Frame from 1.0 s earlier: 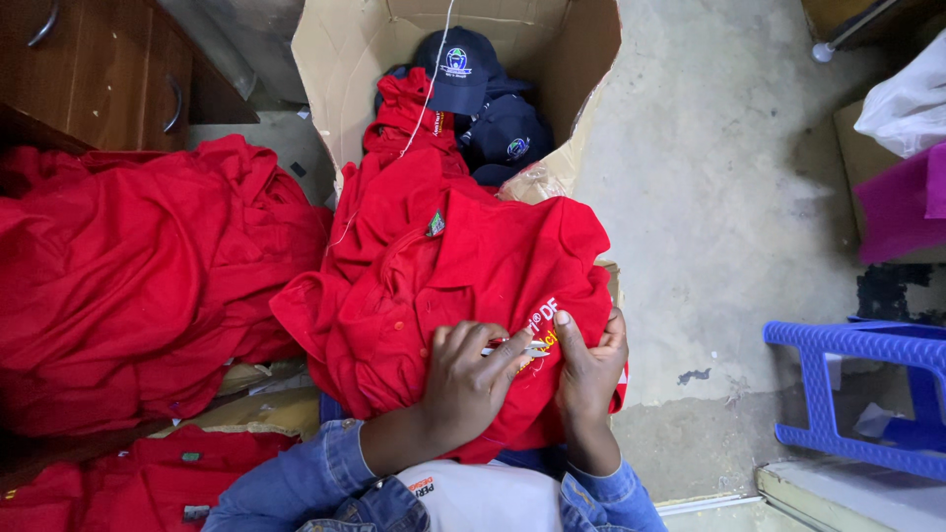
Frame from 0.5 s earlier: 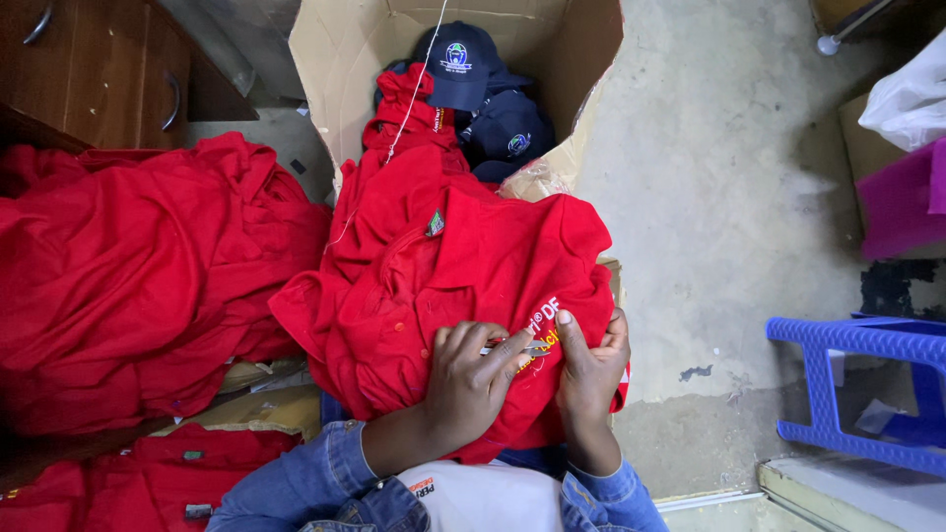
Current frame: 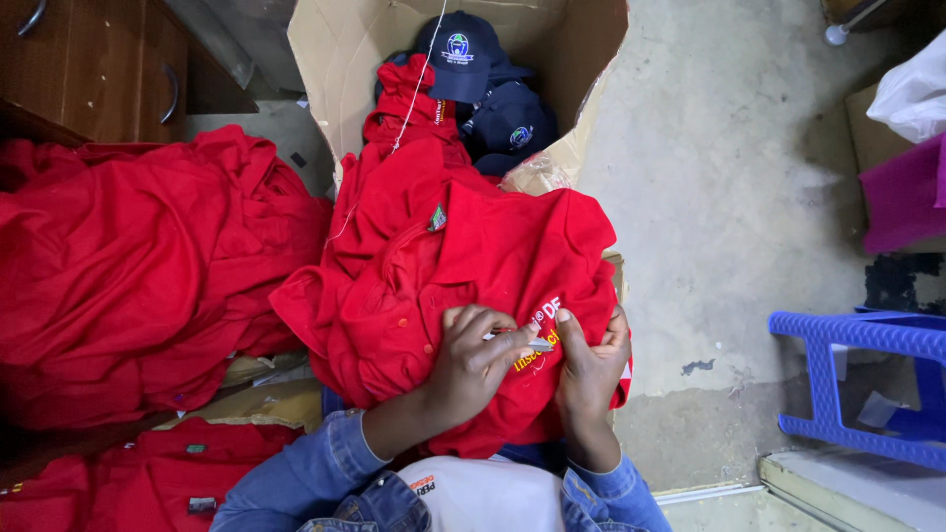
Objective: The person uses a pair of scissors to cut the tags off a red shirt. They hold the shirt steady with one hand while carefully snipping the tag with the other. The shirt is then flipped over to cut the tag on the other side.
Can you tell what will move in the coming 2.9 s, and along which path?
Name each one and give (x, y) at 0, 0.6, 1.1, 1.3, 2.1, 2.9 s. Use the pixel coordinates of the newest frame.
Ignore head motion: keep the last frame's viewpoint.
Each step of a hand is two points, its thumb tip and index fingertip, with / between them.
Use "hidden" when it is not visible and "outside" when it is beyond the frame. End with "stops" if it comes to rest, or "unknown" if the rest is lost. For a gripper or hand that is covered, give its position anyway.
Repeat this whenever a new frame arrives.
right hand: (561, 306)/(587, 311) (562, 311)/(588, 311) (576, 312)/(589, 311) (577, 319)/(587, 318) (576, 317)/(585, 312) (567, 322)/(579, 325)

